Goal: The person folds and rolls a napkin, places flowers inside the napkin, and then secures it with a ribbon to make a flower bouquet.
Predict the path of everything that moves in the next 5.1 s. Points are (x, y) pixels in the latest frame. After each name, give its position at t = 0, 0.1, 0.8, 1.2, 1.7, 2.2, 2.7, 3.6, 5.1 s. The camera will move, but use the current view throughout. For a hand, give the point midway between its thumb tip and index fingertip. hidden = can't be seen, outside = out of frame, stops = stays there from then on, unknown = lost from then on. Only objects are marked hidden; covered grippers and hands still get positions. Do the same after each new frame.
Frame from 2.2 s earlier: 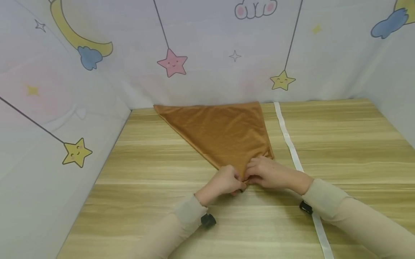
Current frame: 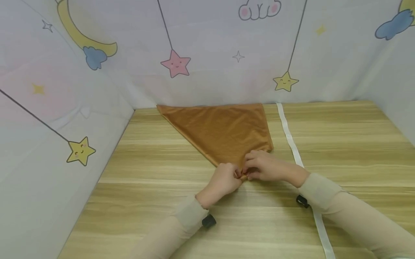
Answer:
left hand: (235, 181) (234, 181) (231, 179) (230, 179) (229, 176) (226, 176) (227, 175) (228, 173) (224, 178)
right hand: (241, 175) (241, 175) (239, 174) (237, 172) (237, 170) (233, 169) (231, 169) (232, 168) (227, 167)

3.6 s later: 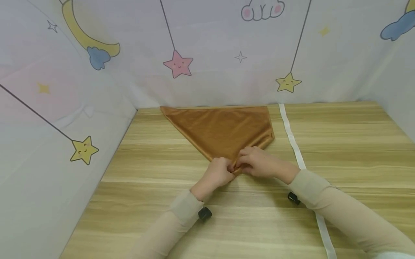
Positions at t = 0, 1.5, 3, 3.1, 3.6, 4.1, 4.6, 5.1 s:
left hand: (230, 174) (225, 178) (224, 173) (223, 175) (221, 173) (221, 170) stops
right hand: (233, 168) (229, 168) (228, 162) (228, 162) (230, 163) (228, 161) stops

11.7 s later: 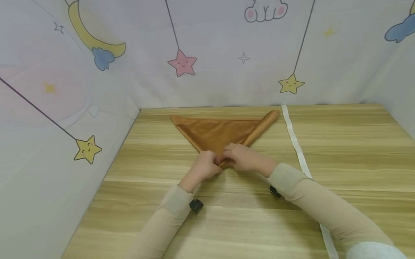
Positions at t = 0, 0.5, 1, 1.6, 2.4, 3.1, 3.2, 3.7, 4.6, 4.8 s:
brown satin napkin: (224, 135) (223, 137) (222, 140) (222, 142) (222, 142) (222, 146) stops
left hand: (215, 169) (215, 170) (213, 171) (215, 170) (212, 170) (208, 172) (206, 175) (205, 170) stops
right hand: (218, 163) (216, 164) (227, 157) (232, 154) stops

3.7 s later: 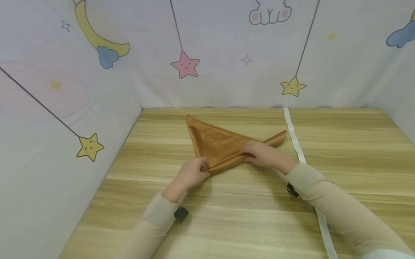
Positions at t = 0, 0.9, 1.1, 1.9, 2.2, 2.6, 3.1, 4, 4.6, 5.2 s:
left hand: (206, 170) (204, 170) (203, 170) (199, 172) (199, 174) (200, 174) (197, 175) (200, 175) (200, 172) (203, 171)
right hand: (238, 157) (236, 156) (235, 156) (233, 157) (231, 157) (232, 158) (229, 158) (230, 159) (227, 160) (226, 162)

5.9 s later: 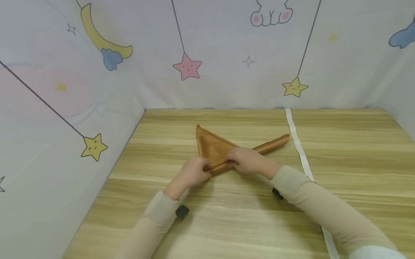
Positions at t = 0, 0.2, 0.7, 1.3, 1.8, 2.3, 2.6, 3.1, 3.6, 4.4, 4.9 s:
right hand: (223, 163) (222, 165) (219, 165) (217, 167) stops

